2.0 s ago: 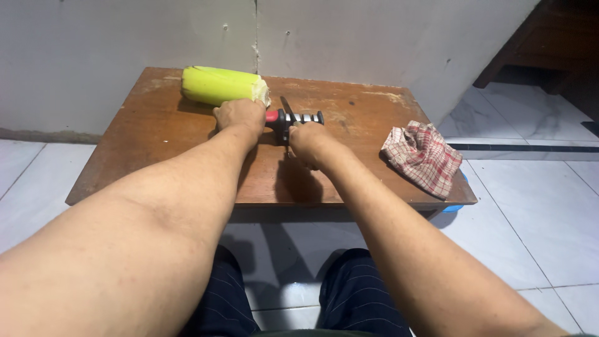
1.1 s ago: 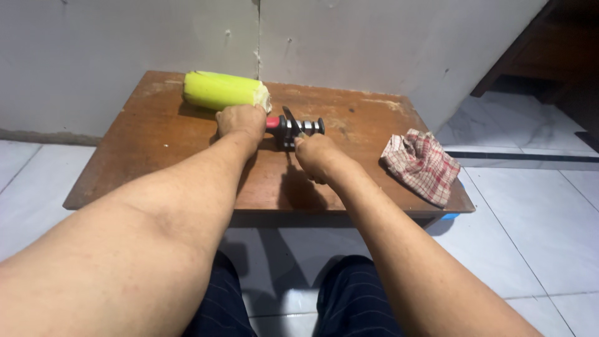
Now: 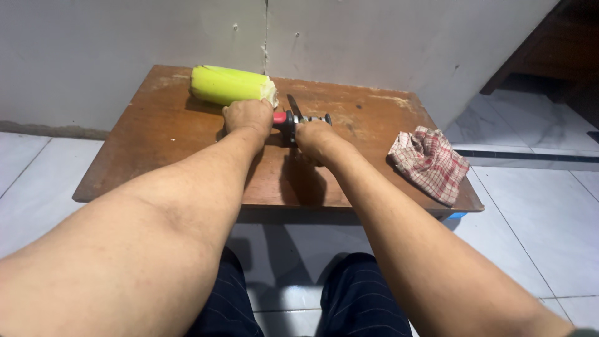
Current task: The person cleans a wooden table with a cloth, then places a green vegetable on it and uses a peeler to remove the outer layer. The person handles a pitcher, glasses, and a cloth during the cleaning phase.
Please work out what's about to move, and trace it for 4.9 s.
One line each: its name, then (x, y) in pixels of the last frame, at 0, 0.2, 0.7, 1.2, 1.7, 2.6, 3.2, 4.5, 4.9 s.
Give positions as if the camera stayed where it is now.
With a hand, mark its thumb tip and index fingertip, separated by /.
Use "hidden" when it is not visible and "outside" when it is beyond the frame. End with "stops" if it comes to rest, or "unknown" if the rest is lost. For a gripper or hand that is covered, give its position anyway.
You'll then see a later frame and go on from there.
right hand: (302, 143)/(304, 150) (301, 134)/(309, 156) (294, 136)/(301, 136) (304, 138)/(307, 150) (306, 140)/(315, 158) (307, 136)/(314, 157) (306, 140)/(316, 157) (303, 146)/(306, 144) (303, 133)/(313, 158)

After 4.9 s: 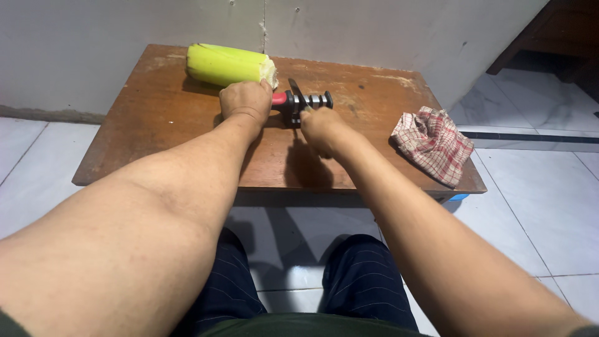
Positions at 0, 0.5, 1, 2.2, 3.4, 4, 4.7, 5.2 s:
right hand: (302, 114)/(312, 140) (304, 122)/(314, 147) (303, 120)/(307, 130) (299, 117)/(305, 129) (306, 122)/(308, 133) (307, 120)/(318, 143) (303, 119)/(308, 128) (304, 108)/(313, 134)

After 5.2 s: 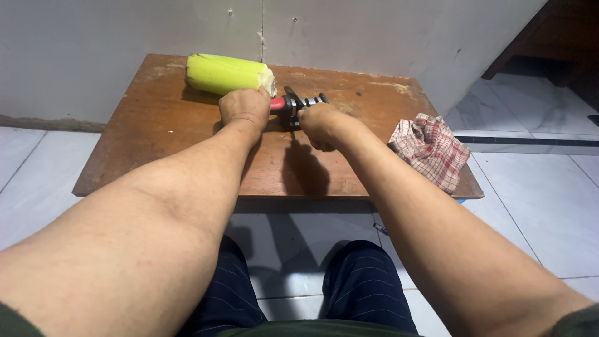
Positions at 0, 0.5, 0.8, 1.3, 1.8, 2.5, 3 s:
right hand: (302, 114)/(311, 139) (303, 129)/(310, 134) (305, 120)/(316, 148) (308, 130)/(308, 130) (304, 115)/(313, 142) (306, 121)/(317, 149) (295, 114)/(309, 138)

